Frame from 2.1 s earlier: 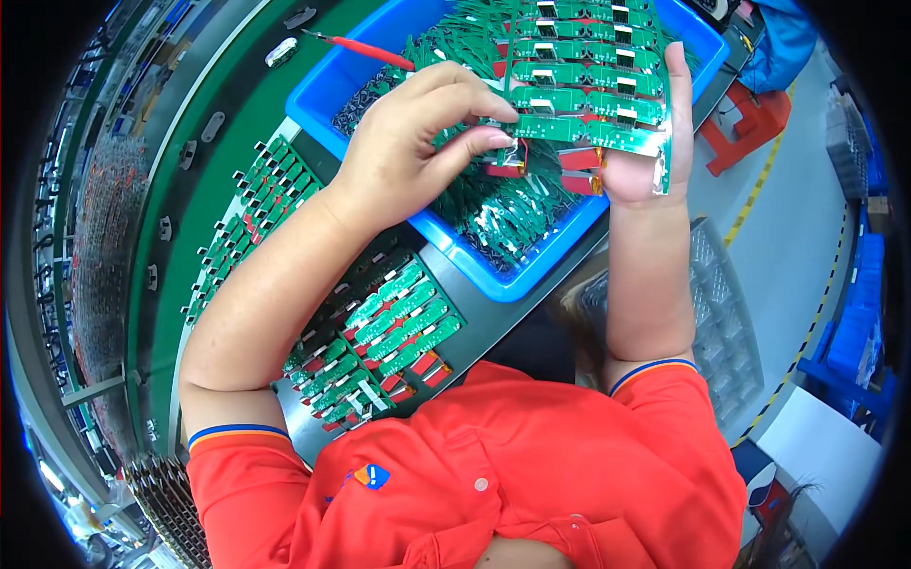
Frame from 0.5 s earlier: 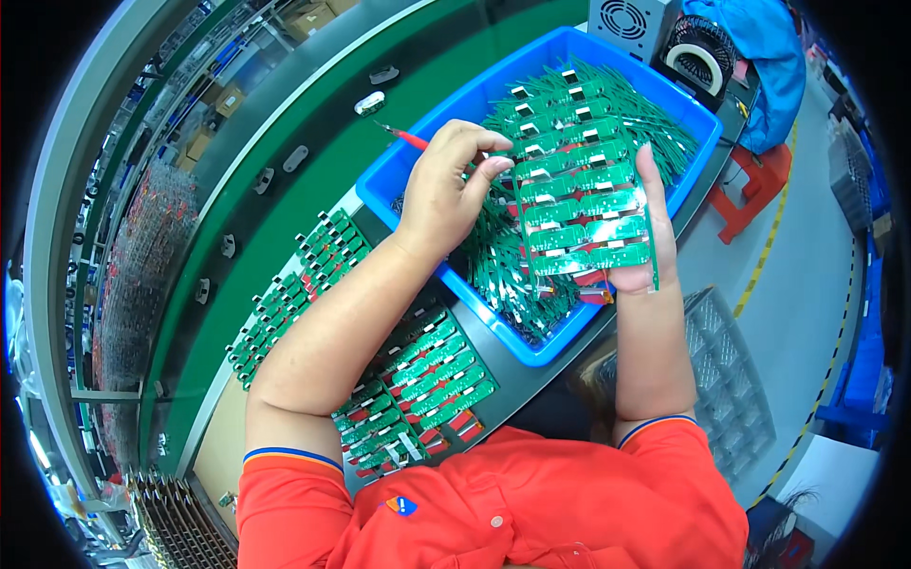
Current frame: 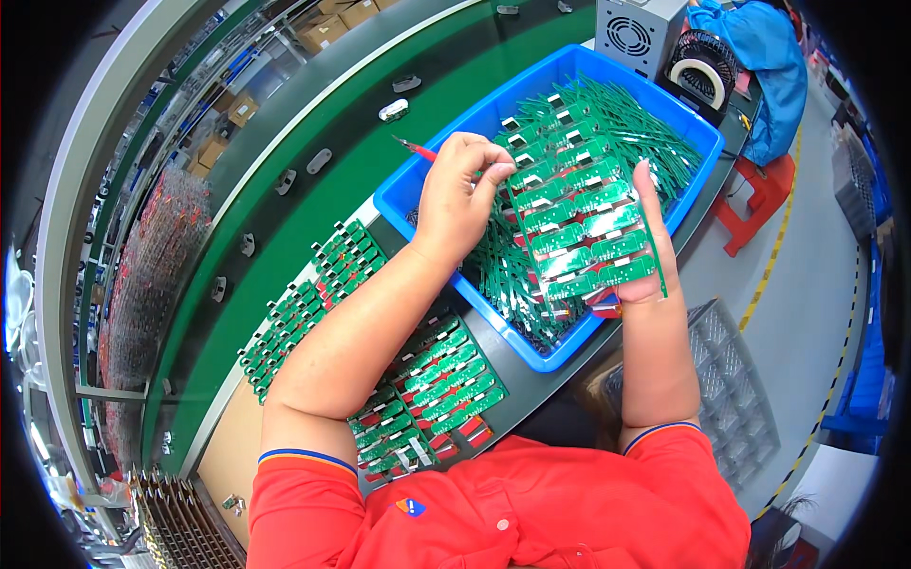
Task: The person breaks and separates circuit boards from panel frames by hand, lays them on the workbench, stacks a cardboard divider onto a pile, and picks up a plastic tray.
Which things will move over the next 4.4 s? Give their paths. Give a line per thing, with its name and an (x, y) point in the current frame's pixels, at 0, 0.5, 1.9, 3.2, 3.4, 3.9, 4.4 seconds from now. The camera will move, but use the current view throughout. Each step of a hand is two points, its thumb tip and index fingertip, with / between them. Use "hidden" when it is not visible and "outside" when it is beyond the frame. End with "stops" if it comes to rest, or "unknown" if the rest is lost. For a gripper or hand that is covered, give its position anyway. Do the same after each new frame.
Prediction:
green circuit board panel with red batteries: (576, 203) (571, 206) (579, 195) (588, 204) (587, 211) (591, 211) (588, 221)
left hand: (501, 169)/(502, 158) (479, 144)/(473, 140) (538, 143)/(533, 135) (565, 173)/(560, 165) (567, 171)/(560, 165) (573, 192)/(568, 183) (548, 179)/(547, 167)
right hand: (646, 160)/(576, 150) (635, 155)/(560, 155) (616, 150)/(555, 151) (629, 146)/(578, 139) (630, 145)/(582, 144) (632, 145)/(585, 139) (639, 146)/(585, 146)

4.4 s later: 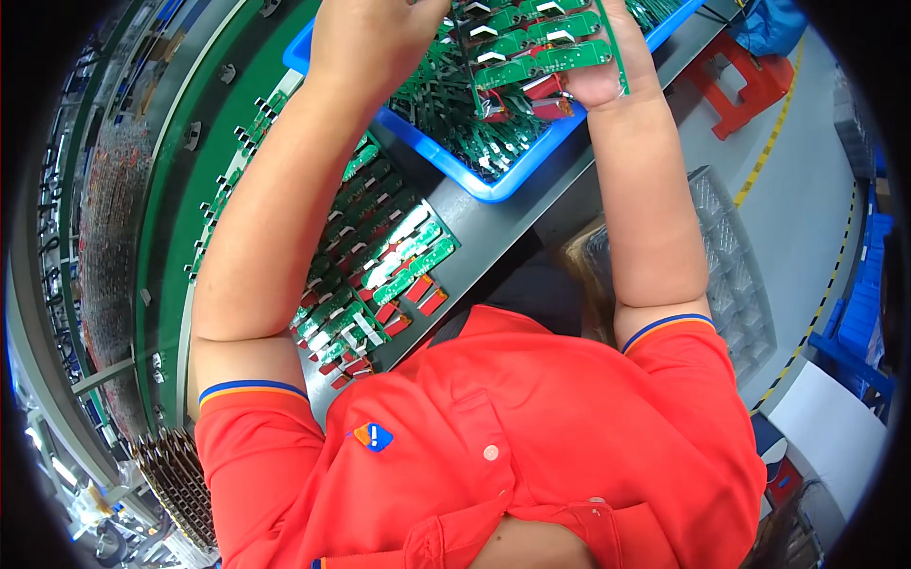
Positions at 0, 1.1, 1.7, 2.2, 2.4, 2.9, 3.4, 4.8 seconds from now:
green circuit board panel with red batteries: (534, 23) (553, 8) (556, 6) (556, 4) outside outside outside outside
left hand: outside (522, 36)/(520, 19) (519, 65)/(522, 43) (521, 50)/(518, 29) (510, 6)/outside (581, 49)/(557, 30) (560, 11)/(548, 3) outside

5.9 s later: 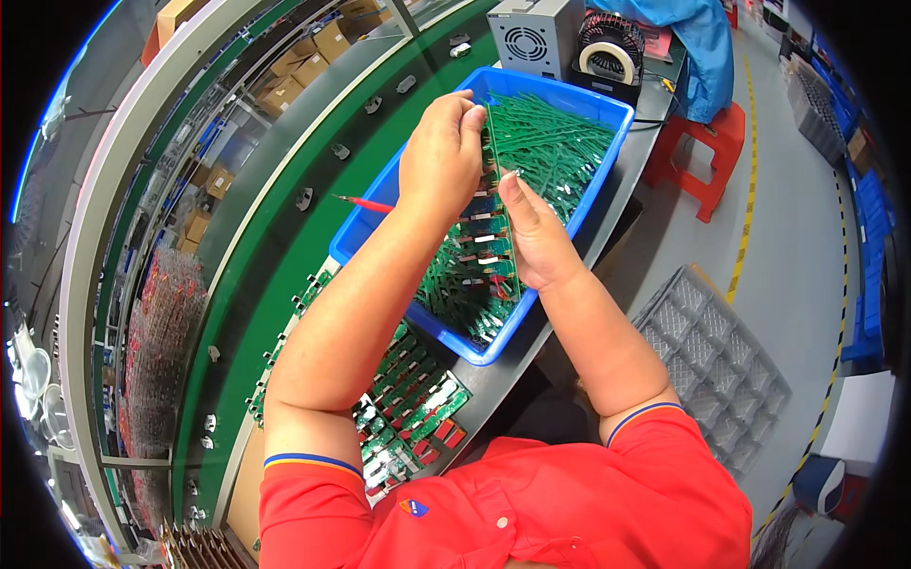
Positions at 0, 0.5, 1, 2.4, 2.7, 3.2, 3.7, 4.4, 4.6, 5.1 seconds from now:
green circuit board panel with red batteries: (484, 185) (486, 196) (430, 174) (307, 439) (293, 450) (319, 430) (343, 439) (366, 429) (367, 429) (359, 441)
left hand: (482, 113)/(470, 119) (460, 128)/(454, 124) (324, 138)/(420, 121) (289, 486)/(292, 462) (292, 495)/(309, 491) (331, 527)/(329, 513) (360, 508)/(352, 493) (376, 501)/(370, 497) (380, 508)/(373, 504) (342, 498)/(350, 490)
right hand: (516, 169)/(472, 166) (516, 160)/(478, 169) (401, 200)/(379, 130) (291, 369)/(273, 384) (279, 386)/(268, 394) (298, 383)/(280, 393) (366, 356)/(326, 375) (394, 358)/(355, 369) (397, 356)/(354, 378) (397, 365)/(353, 372)

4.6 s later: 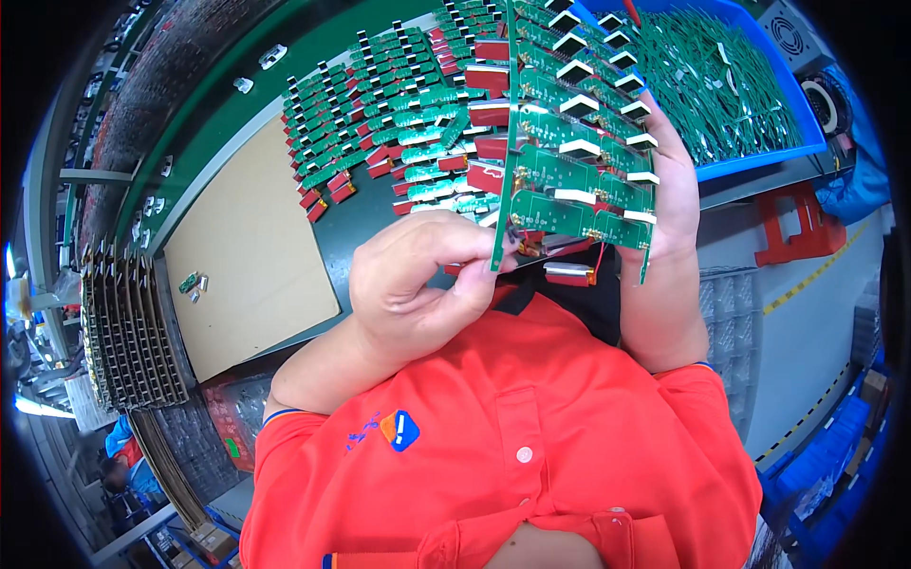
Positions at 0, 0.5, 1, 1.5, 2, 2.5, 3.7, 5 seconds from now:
green circuit board panel with red batteries: (576, 131) (569, 135) (610, 123) (729, 154) (691, 113) (665, 100) (654, 103) (614, 142)
left hand: (485, 260)/(494, 244) (460, 207)/(475, 202) (514, 188)/(511, 193) outside (600, 197)/(611, 153) (554, 173)/(554, 147) (549, 149)/(553, 137) (528, 205)/(536, 194)
right hand: (651, 95)/(598, 70) (678, 99)/(617, 62) (699, 108)/(645, 67) (792, 182)/(775, 133) (773, 140)/(743, 93) (749, 127)/(717, 73) (750, 136)/(710, 79) (659, 99)/(618, 75)

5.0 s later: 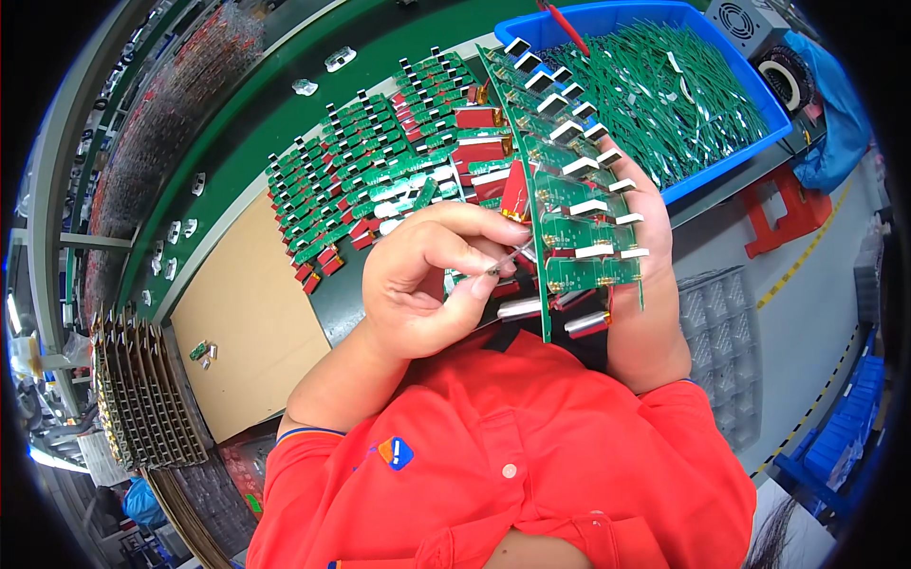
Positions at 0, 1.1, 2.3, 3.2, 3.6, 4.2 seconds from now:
green circuit board panel with red batteries: (567, 192) (576, 215) (749, 221) (727, 194) (578, 145) (378, 234)
left hand: (485, 277)/(488, 270) (450, 306)/(446, 305) (636, 63)/(639, 61) (359, 116)/(364, 110) (224, 325)/(228, 320) (270, 366)/(244, 337)
right hand: (607, 139)/(562, 126) (608, 150)/(557, 142) (785, 213)/(774, 189) (776, 188)/(757, 162) (620, 96)/(569, 84) (357, 189)/(352, 199)

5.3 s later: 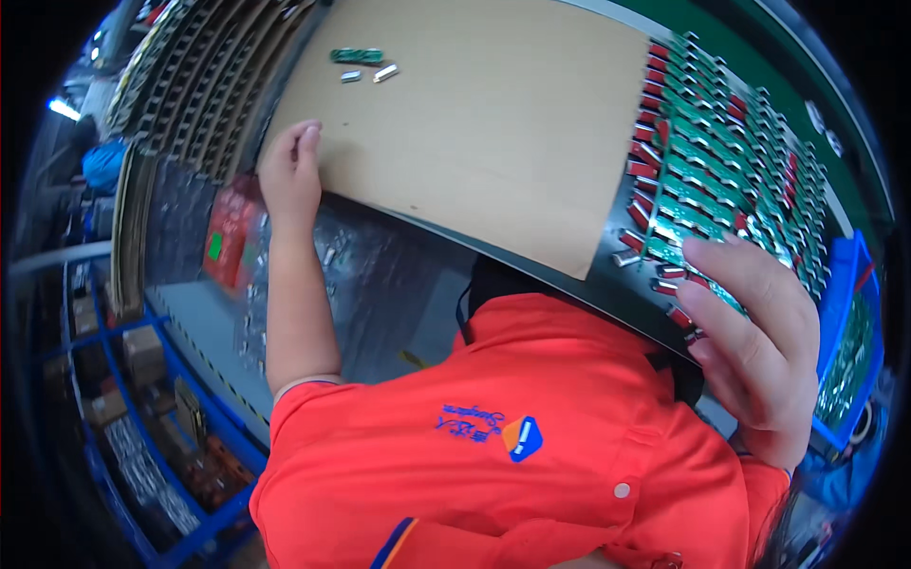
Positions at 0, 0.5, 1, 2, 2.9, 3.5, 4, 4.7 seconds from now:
left hand: (317, 132)/(319, 127) (330, 133)/(327, 133) (343, 136)/(336, 138) (394, 211)/(397, 199) (405, 207)/(406, 201) (399, 181)/(392, 180) (788, 271)/(788, 266) (851, 323)/(853, 315)
right hand: (698, 339)/(691, 289) (738, 347)/(737, 308) (804, 362)/(809, 328) (816, 384)/(819, 350) (808, 380)/(810, 347) (788, 375)/(791, 348) (775, 371)/(783, 359) (771, 374)/(783, 364)

